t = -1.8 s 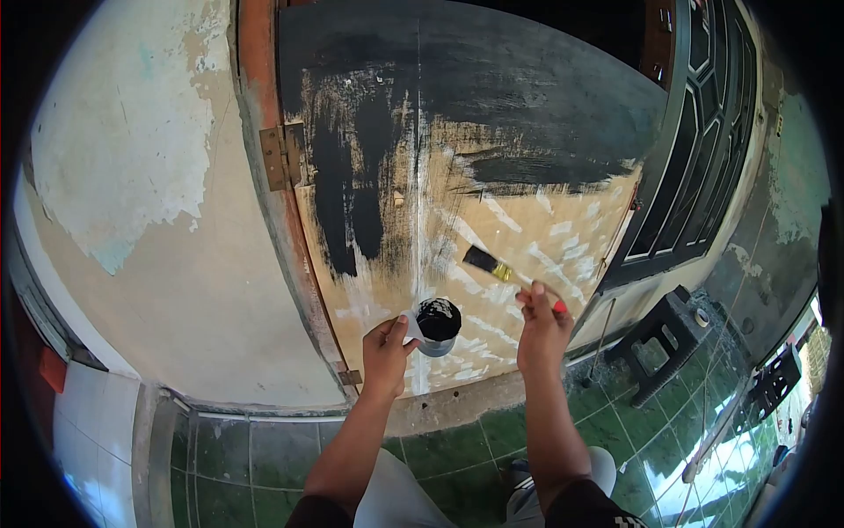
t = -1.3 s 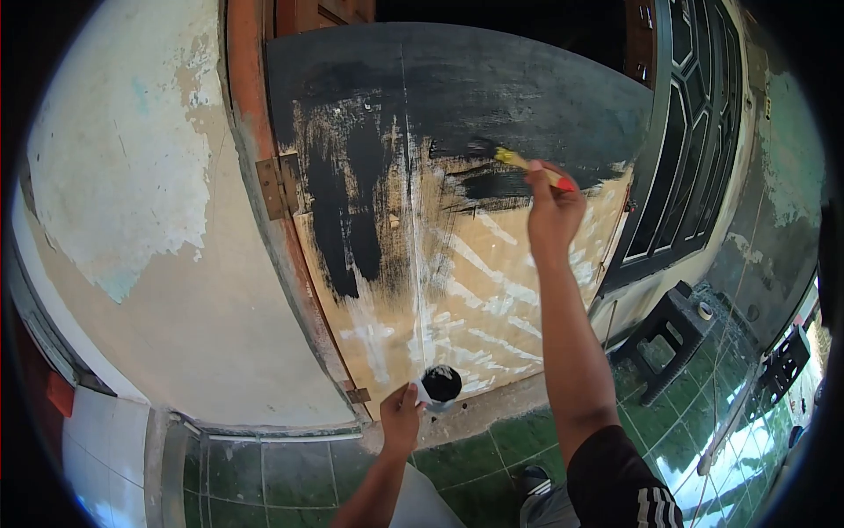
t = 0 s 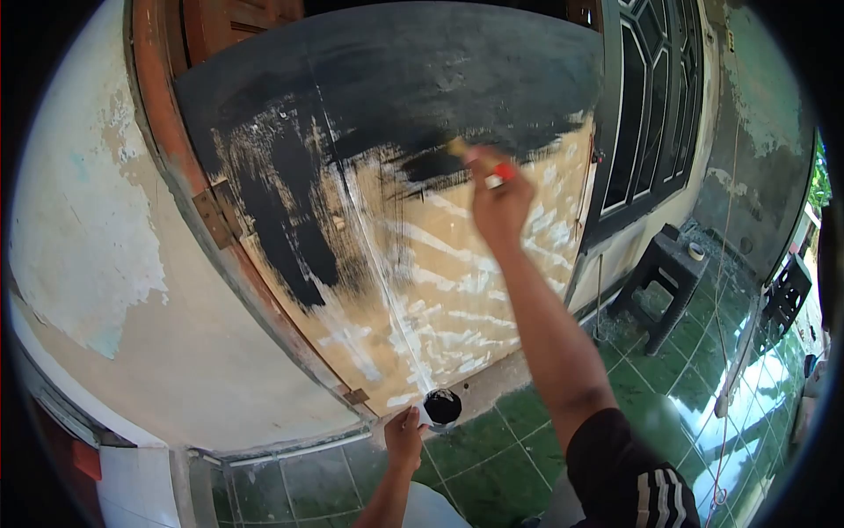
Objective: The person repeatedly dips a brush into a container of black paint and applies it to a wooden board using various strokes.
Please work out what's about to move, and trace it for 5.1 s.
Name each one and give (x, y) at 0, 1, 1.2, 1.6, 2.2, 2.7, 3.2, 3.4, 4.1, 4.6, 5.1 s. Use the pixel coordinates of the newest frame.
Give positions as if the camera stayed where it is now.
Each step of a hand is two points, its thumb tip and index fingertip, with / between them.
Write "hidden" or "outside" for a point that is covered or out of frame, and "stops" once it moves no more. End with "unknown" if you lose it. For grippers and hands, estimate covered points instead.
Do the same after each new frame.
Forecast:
paintbrush with red-tipped wooden handle: (467, 154) (482, 161) (497, 165) (458, 166) (496, 132) (552, 126) (556, 124) (453, 150) (320, 179) (499, 124) (393, 147)
small cup of black paint: (442, 409) (434, 422) (427, 416) (431, 408) (431, 405) (419, 415) (426, 414) (422, 413) (430, 399) stops
left hand: (413, 410)/(417, 407) (391, 426)/(398, 429) (387, 416)/(394, 420) (393, 411)/(402, 414) (394, 406)/(402, 410) (382, 418)/(392, 420) (388, 416)/(397, 418) (387, 415)/(395, 418) (395, 401)/(405, 402) (388, 407)/(400, 409) (394, 404)/(404, 404)
right hand: (476, 160)/(477, 154) (484, 172)/(485, 165) (507, 171)/(509, 164) (462, 177)/(463, 171) (500, 143)/(503, 138) (544, 133)/(549, 127) (548, 130)/(552, 126) (455, 167)/(458, 158) (325, 190)/(325, 182) (488, 127)/(491, 119) (402, 147)/(404, 141)

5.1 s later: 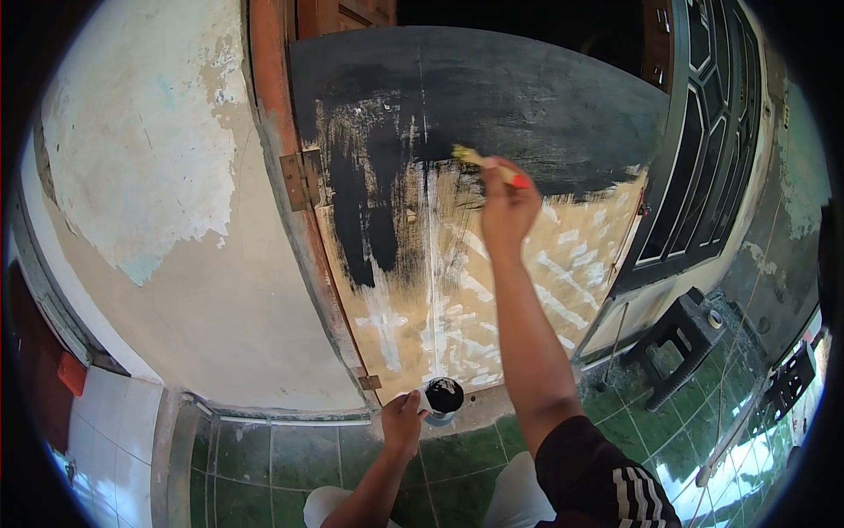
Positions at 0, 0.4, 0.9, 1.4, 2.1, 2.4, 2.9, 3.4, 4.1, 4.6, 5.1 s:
paintbrush with red-tipped wooden handle: (480, 162) (467, 205) (582, 224) (509, 232) (416, 355) (411, 360) (418, 347) (436, 341) (445, 327) (467, 134) (485, 124)
small cup of black paint: (443, 399) (441, 397) (441, 402) (438, 395) (407, 370) (404, 373) (404, 367) (400, 363) (397, 362) (397, 366) (393, 377)
left hand: (414, 393)/(422, 396) (413, 390)/(420, 394) (413, 394)/(419, 400) (406, 389)/(412, 393) (382, 372)/(393, 372) (384, 372)/(391, 372) (379, 368)/(386, 367) (376, 365)/(384, 364) (371, 365)/(383, 365) (369, 366)/(382, 368) (365, 374)/(377, 378)
right hand: (488, 164)/(490, 160) (466, 222)/(464, 210) (569, 230)/(572, 225) (517, 246)/(518, 238) (418, 355)/(421, 353) (412, 361)/(416, 358) (418, 346)/(422, 340) (441, 332)/(444, 333) (461, 314)/(460, 316) (486, 133)/(487, 131) (484, 137)/(489, 130)

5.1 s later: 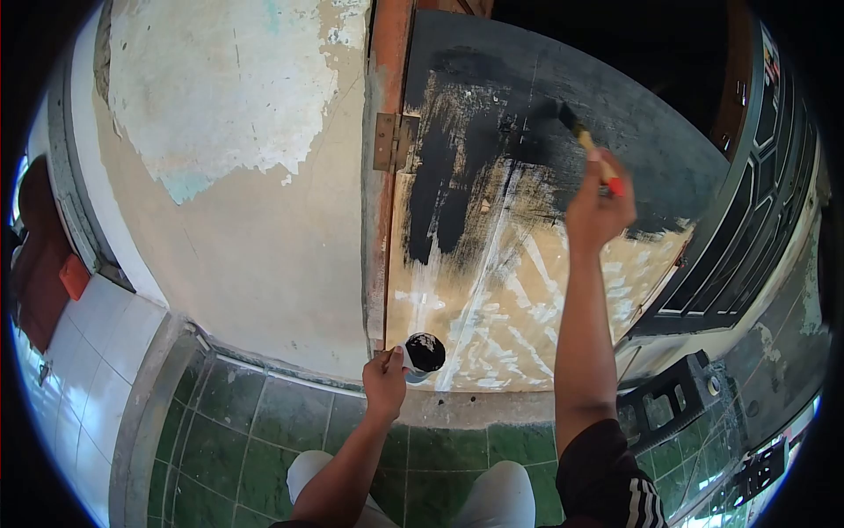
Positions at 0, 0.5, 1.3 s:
paintbrush with red-tipped wooden handle: (589, 145) (528, 168) (490, 256)
left hand: (397, 348)/(406, 354) (407, 345)/(414, 352) (412, 356)/(417, 359)
right hand: (586, 156)/(591, 151) (536, 196)/(530, 187) (501, 269)/(493, 264)

